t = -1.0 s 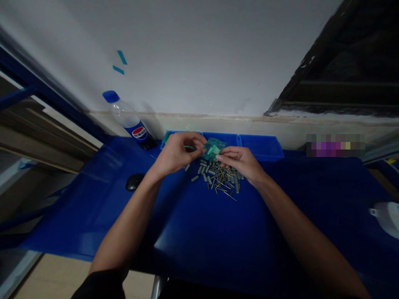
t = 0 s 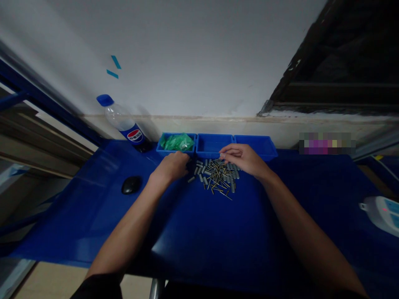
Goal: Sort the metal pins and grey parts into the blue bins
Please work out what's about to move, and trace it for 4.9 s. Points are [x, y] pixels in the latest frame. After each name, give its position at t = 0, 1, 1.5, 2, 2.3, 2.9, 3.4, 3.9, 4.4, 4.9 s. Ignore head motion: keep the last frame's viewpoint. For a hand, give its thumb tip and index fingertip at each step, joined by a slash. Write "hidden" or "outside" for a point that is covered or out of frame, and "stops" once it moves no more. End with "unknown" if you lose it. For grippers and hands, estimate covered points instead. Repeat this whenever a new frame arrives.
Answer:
grey wall plug: hidden [218, 169] [227, 150] stops
grey wall plug: hidden hidden hidden hidden hidden [204, 166] [217, 163] [226, 152] hidden hidden
grey wall plug: hidden hidden hidden hidden hidden hidden hidden hidden [211, 163] [219, 162]
left hand: [186, 170]/[192, 165] [219, 173]/[219, 166] [191, 171]/[197, 168] unknown
right hand: [220, 156]/[220, 155] [228, 170]/[226, 163] [224, 152]/[223, 149] [227, 154]/[225, 152] [231, 153]/[229, 153] [229, 155]/[227, 155] [219, 164]/[216, 160] [225, 155]/[223, 148] [223, 160]/[220, 158] [220, 162]/[220, 159]

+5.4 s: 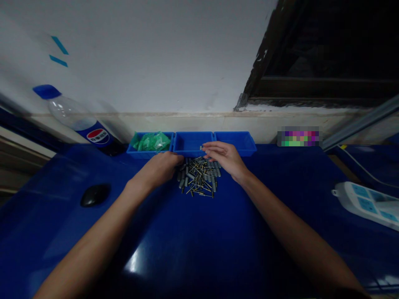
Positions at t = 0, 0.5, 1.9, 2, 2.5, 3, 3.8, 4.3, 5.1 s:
grey wall plug: hidden hidden hidden hidden [197, 163] [202, 147] hidden hidden hidden
right hand: [204, 152]/[202, 147] [202, 157]/[199, 155] [206, 152]/[203, 150] [206, 153]/[203, 150] [199, 165]/[197, 161] [204, 153]/[202, 143] [202, 156]/[200, 150] [199, 164]/[198, 159] [201, 159]/[198, 149]

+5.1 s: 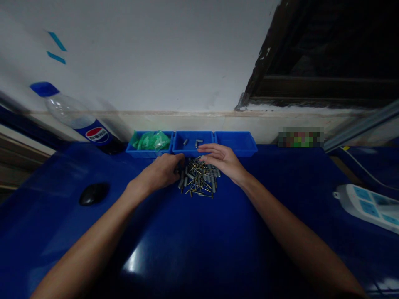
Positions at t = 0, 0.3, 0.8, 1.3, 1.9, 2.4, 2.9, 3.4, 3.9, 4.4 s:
grey wall plug: hidden [189, 160] [197, 162] [198, 143] hidden hidden hidden hidden hidden hidden
grey wall plug: hidden hidden hidden hidden hidden hidden hidden hidden [197, 162] [201, 149]
left hand: [174, 172]/[183, 166] [187, 163]/[189, 159] [194, 166]/[192, 161] [184, 174]/[186, 172] [181, 167]/[185, 163] [195, 165]/[192, 160] [184, 176]/[185, 174] [182, 178]/[185, 173] [197, 166]/[196, 160] [185, 186]/[188, 175]
right hand: [201, 159]/[198, 149] [199, 160]/[197, 153] [196, 163]/[196, 159] [202, 155]/[201, 144] [201, 156]/[199, 150] [198, 164]/[197, 161] [202, 157]/[200, 145] [202, 156]/[199, 149] [198, 164]/[200, 160] [201, 156]/[199, 148]

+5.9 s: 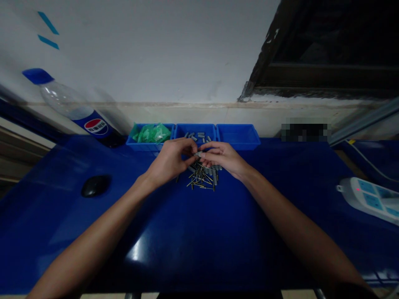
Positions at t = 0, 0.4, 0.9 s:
left hand: [197, 157]/[197, 155] [185, 177]/[186, 168] [179, 175]/[185, 174]
right hand: [199, 156]/[198, 152] [202, 150]/[200, 140] [204, 147]/[202, 142]

